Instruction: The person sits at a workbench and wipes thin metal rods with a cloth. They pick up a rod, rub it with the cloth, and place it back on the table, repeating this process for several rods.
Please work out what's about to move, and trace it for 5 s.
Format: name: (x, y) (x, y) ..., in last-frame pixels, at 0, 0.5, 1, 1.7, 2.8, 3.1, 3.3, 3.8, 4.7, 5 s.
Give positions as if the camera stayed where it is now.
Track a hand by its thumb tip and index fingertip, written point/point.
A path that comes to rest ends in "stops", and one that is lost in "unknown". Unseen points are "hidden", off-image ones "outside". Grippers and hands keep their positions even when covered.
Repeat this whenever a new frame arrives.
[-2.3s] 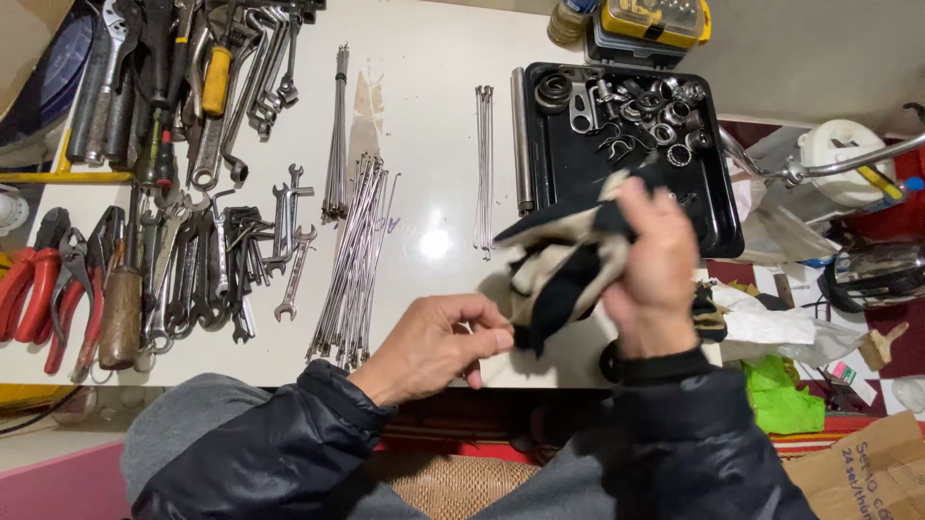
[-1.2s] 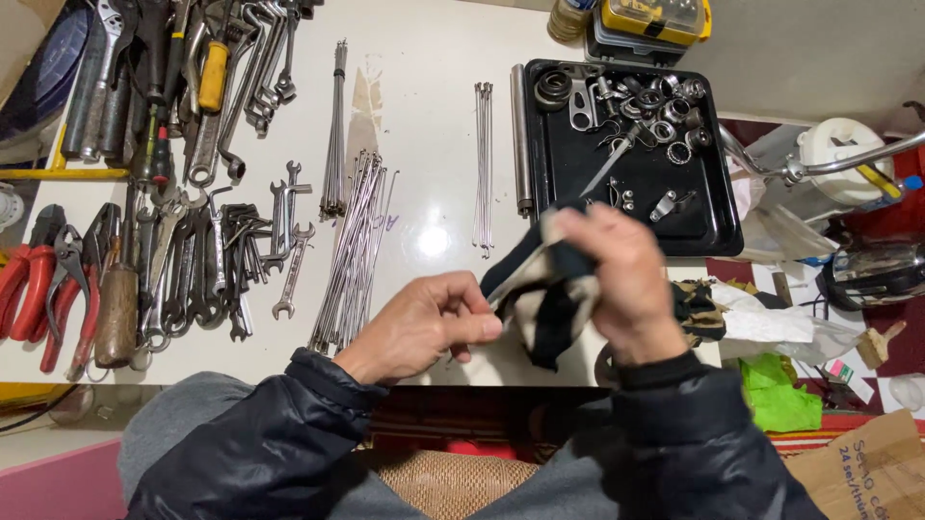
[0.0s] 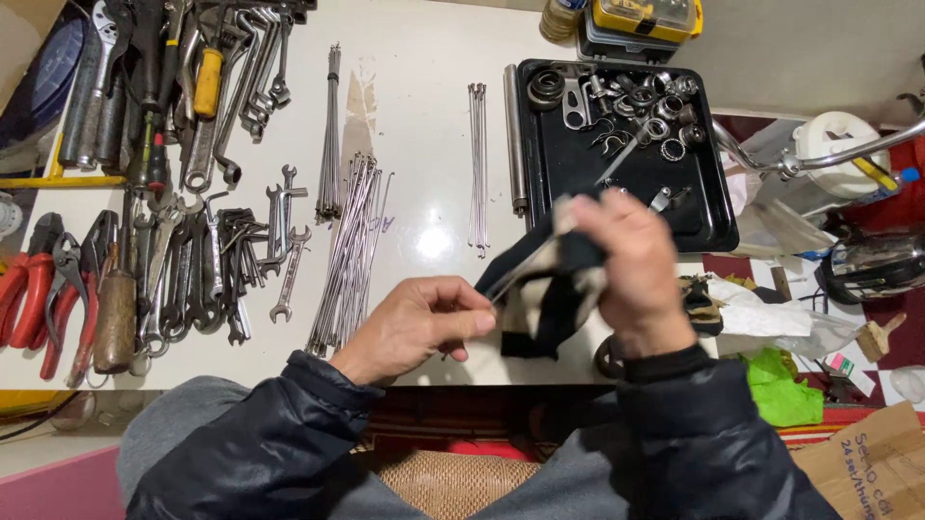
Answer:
black and beige striped cloth: (549, 286) (519, 309) (518, 315) (529, 297) (512, 323) (582, 260) (532, 303) (571, 270) (548, 290) (540, 313)
thin metal spoke: (546, 246) (528, 237) (532, 238) (532, 237) (526, 237) (540, 290) (529, 251) (533, 269) (425, 282) (403, 279)
left hand: (495, 322)/(495, 313) (491, 321)/(481, 309) (491, 310)/(496, 312) (494, 326)/(481, 311) (488, 313)/(487, 329) (499, 349)/(505, 362) (486, 317)/(490, 314) (492, 335)/(488, 330) (461, 272)/(446, 293) (469, 272)/(443, 280)
right hand: (573, 204)/(594, 230) (499, 266)/(510, 274) (494, 280)/(514, 290) (505, 248)/(532, 270) (480, 283)/(497, 297) (611, 183)/(623, 200) (498, 265)/(530, 280) (583, 204)/(589, 211) (537, 269)/(533, 261) (544, 255)/(544, 263)

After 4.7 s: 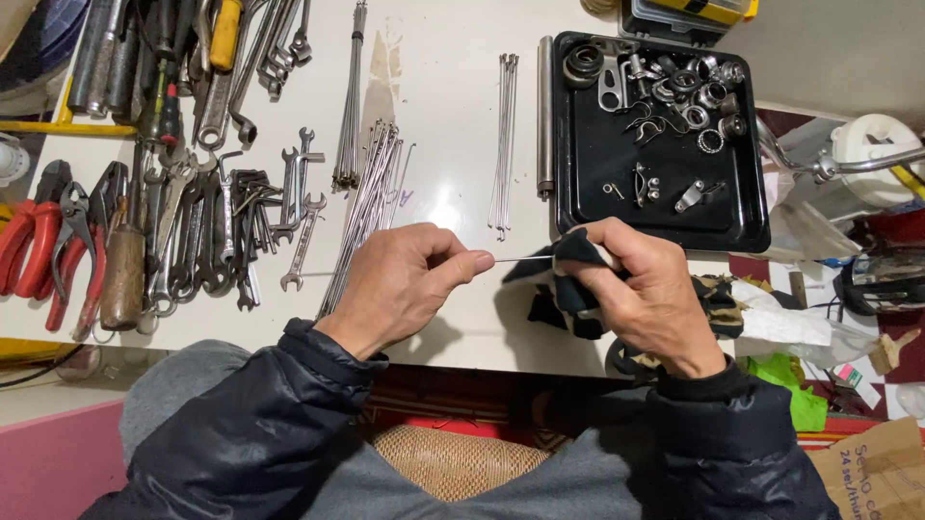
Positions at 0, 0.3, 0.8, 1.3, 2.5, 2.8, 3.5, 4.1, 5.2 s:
black and beige striped cloth: (574, 282) (562, 305) (559, 302) (557, 311) (568, 312) (605, 282) (621, 278) (647, 274) (604, 280)
thin metal spoke: (445, 263) (424, 258) (451, 255) (459, 262) (472, 258) (512, 249) (515, 184) (526, 159) (510, 147)
left hand: (485, 256)/(466, 276) (494, 256)/(465, 263) (493, 257)/(463, 271) (497, 262)/(466, 275) (485, 261)/(479, 260) (431, 261)/(444, 262) (484, 205)/(474, 208) (502, 174)/(474, 169) (370, 259)/(358, 272)
right hand: (564, 258)/(561, 250) (572, 244)/(570, 253) (588, 242)/(584, 238) (568, 252)/(571, 256) (595, 243)/(592, 243) (632, 217)/(636, 220) (647, 215)/(649, 217) (666, 219)/(664, 219) (627, 230)/(618, 223)

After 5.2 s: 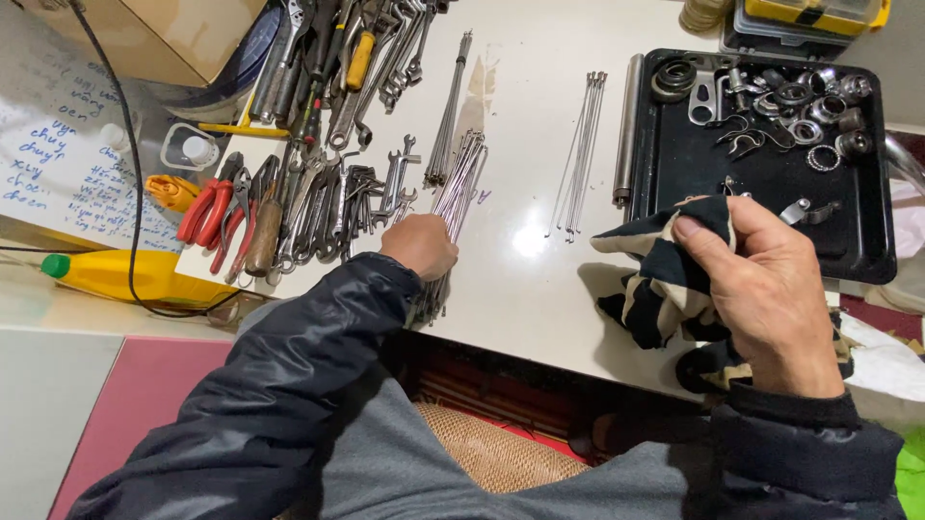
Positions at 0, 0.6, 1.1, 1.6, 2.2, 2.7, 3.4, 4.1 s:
black and beige striped cloth: (658, 272) (655, 277) (599, 271) (590, 268) (637, 231) (581, 221) (627, 250) (561, 249)
thin metal spoke: hidden (511, 216) (616, 217) (618, 222) (642, 201) (629, 208) (639, 224) (603, 213)
left hand: (447, 247)/(436, 257) (501, 257)/(498, 263) (567, 259)/(579, 263) (567, 259)/(575, 259) (575, 253)/(593, 254) (569, 250)/(584, 263) (572, 260)/(588, 268) (559, 244)/(570, 259)
right hand: (684, 223)/(676, 217) (699, 217)/(693, 212) (596, 215)/(598, 242) (583, 224)/(591, 248) (692, 158)/(645, 166) (600, 223)/(595, 224) (663, 188)/(672, 190) (582, 259)/(555, 224)

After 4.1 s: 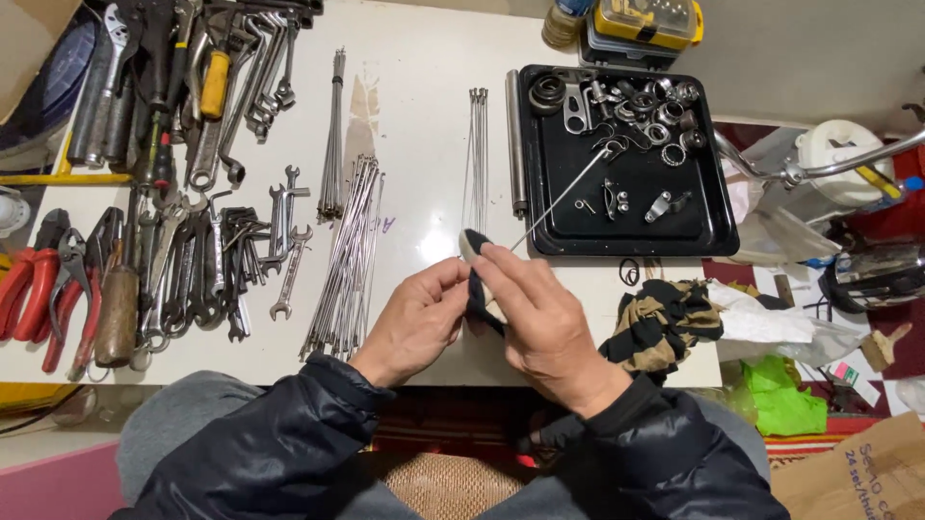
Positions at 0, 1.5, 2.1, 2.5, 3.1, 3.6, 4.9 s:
black and beige striped cloth: (484, 286) (538, 276) (543, 271) (545, 271) (527, 278) (563, 261) (567, 254)
thin metal spoke: (517, 243) (538, 262) (539, 268) (531, 272) (525, 264) (539, 262) (522, 297)
left hand: (479, 278)/(492, 289) (498, 300)/(510, 306) (490, 306)/(505, 314) (494, 312)/(495, 307) (488, 303)/(491, 299) (487, 306)/(494, 309) (500, 330)/(509, 334)
right hand: (506, 292)/(475, 262) (520, 264)/(525, 226) (537, 248)/(543, 214) (525, 257)/(535, 217) (514, 261)/(520, 229) (560, 223)/(572, 195) (589, 205)/(600, 190)

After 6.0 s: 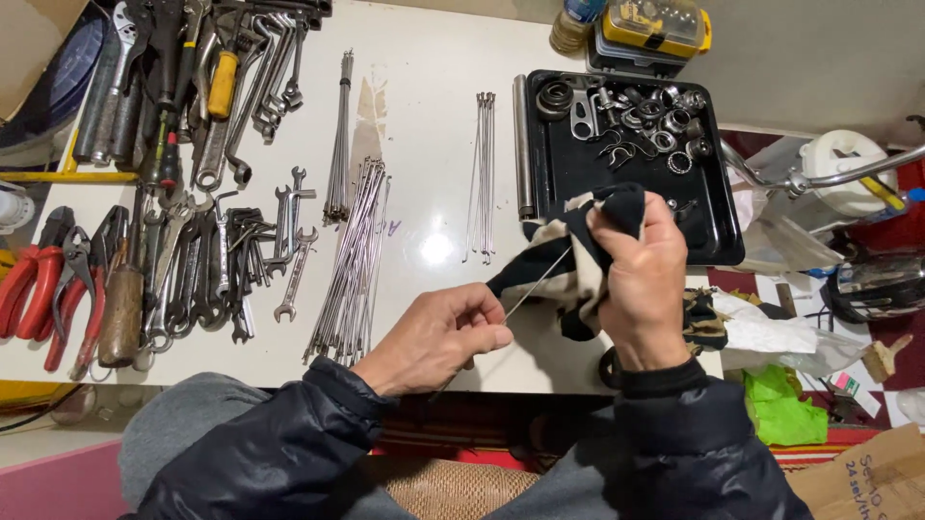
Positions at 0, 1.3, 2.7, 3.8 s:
black and beige striped cloth: (574, 260) (535, 276) (536, 275) (526, 287)
thin metal spoke: (529, 293) (517, 294) (521, 291) (515, 280)
right hand: (592, 216)/(610, 203) (534, 252)/(548, 226) (528, 232)/(536, 220) (523, 258)/(512, 249)

